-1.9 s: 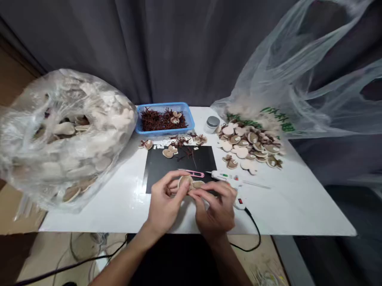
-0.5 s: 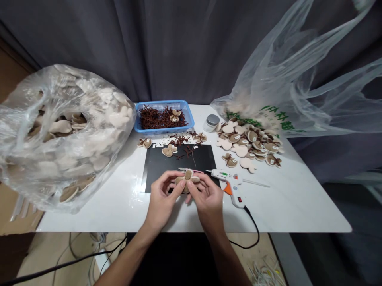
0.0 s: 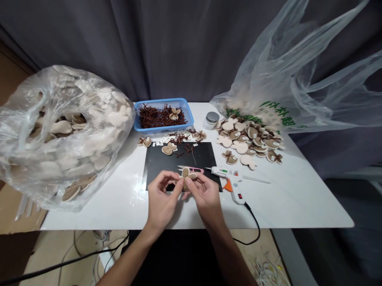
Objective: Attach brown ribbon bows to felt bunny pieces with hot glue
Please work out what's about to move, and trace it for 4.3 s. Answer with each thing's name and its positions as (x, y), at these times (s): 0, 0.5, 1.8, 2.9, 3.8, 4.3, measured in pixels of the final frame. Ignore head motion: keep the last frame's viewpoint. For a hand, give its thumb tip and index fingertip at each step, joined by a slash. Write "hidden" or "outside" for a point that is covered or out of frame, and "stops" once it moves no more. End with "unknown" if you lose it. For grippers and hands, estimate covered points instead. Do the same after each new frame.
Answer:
brown and cream felt bunny: (186, 179) (184, 181) (184, 177) (171, 176) stops
left hand: (187, 178)/(180, 179) (181, 176)/(182, 176) (180, 175)/(179, 174) (167, 182)/(167, 175) (169, 183)/(171, 177) (170, 183)/(170, 177)
right hand: (184, 178)/(182, 181) (183, 179)/(181, 177) (183, 174)/(183, 173) (180, 180)/(175, 177) (175, 177)/(168, 176) (175, 178)/(170, 176)

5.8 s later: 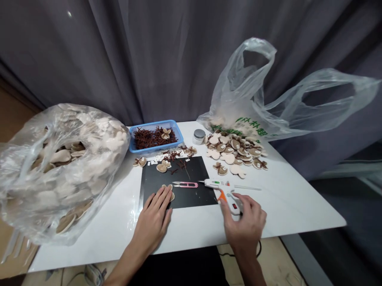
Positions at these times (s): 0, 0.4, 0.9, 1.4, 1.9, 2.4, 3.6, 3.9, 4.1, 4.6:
white hot glue gun: (224, 190) (224, 189) (206, 190) (200, 191) (200, 193) (199, 192) (196, 197) (197, 200) (199, 193) (215, 186)
left hand: (171, 209)/(176, 189) (171, 211)/(174, 191) (175, 217)/(177, 196) (175, 218)/(177, 196) (174, 217)/(178, 196) (174, 217)/(178, 197) (173, 217)/(178, 197) (173, 217)/(178, 197) (172, 218)/(177, 197) (169, 215)/(174, 196)
right hand: (222, 198)/(231, 193) (217, 195)/(229, 194) (201, 197)/(213, 194) (194, 202)/(206, 196) (198, 204)/(207, 196) (198, 206)/(205, 197) (200, 204)/(204, 208) (199, 205)/(204, 205) (200, 201)/(206, 197) (211, 189)/(223, 193)

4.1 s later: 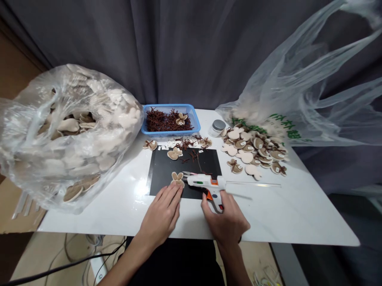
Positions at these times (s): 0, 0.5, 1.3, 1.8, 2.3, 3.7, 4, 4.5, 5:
white hot glue gun: (210, 185) (227, 181) (234, 187) stops
brown ribbon bow: (186, 160) (186, 160) (186, 160) (186, 160) (185, 159) (184, 163) (177, 185) stops
left hand: (178, 204)/(187, 185) (175, 201)/(184, 184) (177, 198)/(184, 181) (172, 203)/(185, 184) (171, 203)/(186, 184) (162, 184)/(167, 181) (176, 185)/(178, 169) (172, 183)/(173, 189) (176, 186)/(176, 188)
right hand: (209, 193)/(215, 190) (223, 184)/(232, 189) (257, 163)/(256, 164) (204, 164)/(200, 163) (187, 160)/(182, 161) (184, 161)/(182, 166) (176, 183)/(177, 183) (180, 184)/(177, 182) (181, 184)/(181, 185)

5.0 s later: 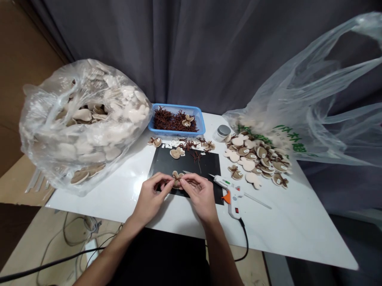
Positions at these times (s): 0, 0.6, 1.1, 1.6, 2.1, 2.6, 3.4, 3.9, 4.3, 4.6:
brown ribbon bow: (177, 180) (178, 183) (183, 188) (183, 188) (184, 196) (183, 198) (188, 196) (188, 189) stops
left hand: (174, 181)/(175, 184) (180, 184)/(179, 187) (182, 187)/(179, 193) (184, 187)/(182, 192) (186, 191)/(181, 197) (190, 202)/(184, 208) (192, 196)/(189, 202) (190, 187)/(186, 194) (189, 188)/(182, 196) (190, 190)/(181, 197)
right hand: (179, 180)/(179, 181) (181, 183)/(180, 186) (183, 186)/(183, 191) (182, 188)/(184, 191) (186, 191)/(186, 198) (184, 194)/(180, 195) (185, 193)/(187, 196) (186, 187)/(187, 190) (183, 187)/(185, 191) (187, 186)/(185, 191)

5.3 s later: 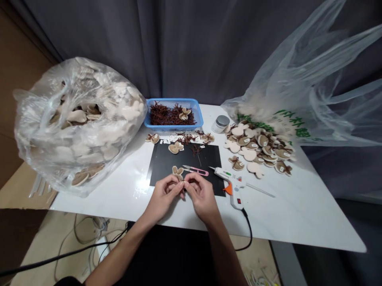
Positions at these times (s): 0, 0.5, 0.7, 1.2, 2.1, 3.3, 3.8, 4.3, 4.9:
brown ribbon bow: (184, 184) (181, 180) (181, 182) (177, 187) (181, 190) (179, 187) (177, 184) (177, 176) (177, 174)
left hand: (187, 183)/(181, 190) (183, 178)/(181, 190) (182, 179)/(178, 191) (178, 185)/(176, 198) (184, 190)/(182, 198) (180, 185)/(179, 195) (178, 183)/(179, 184) (172, 177)/(172, 177) (172, 178)/(173, 180)
right hand: (181, 180)/(184, 185) (181, 178)/(180, 185) (184, 179)/(180, 186) (181, 185)/(178, 192) (179, 190)/(183, 192) (180, 186)/(180, 187) (178, 186)/(179, 188) (181, 174)/(183, 177) (179, 171)/(180, 175)

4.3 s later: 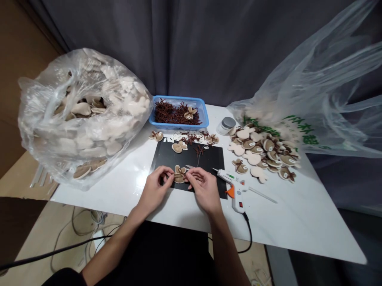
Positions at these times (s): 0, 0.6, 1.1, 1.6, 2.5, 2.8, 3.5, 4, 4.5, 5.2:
brown and cream felt bunny: (180, 176) (180, 176) (180, 176) (177, 173) (176, 174) (175, 175) (175, 173) (174, 173) (174, 173) (169, 177)
left hand: (175, 174)/(175, 175) (174, 176)/(175, 178) (173, 176)/(174, 179) (177, 180)/(177, 174) (177, 181)/(176, 167) (177, 181)/(178, 169) (177, 180)/(177, 169) (176, 180)/(176, 169) (174, 180)/(174, 167) (173, 176)/(170, 164)
right hand: (184, 172)/(185, 176) (182, 169)/(182, 174) (183, 172)/(182, 175) (180, 170)/(179, 173) (184, 169)/(180, 171) (180, 171)/(178, 173) (182, 171)/(177, 174) (181, 171)/(176, 175) (190, 165)/(185, 166) (242, 167)/(239, 164)

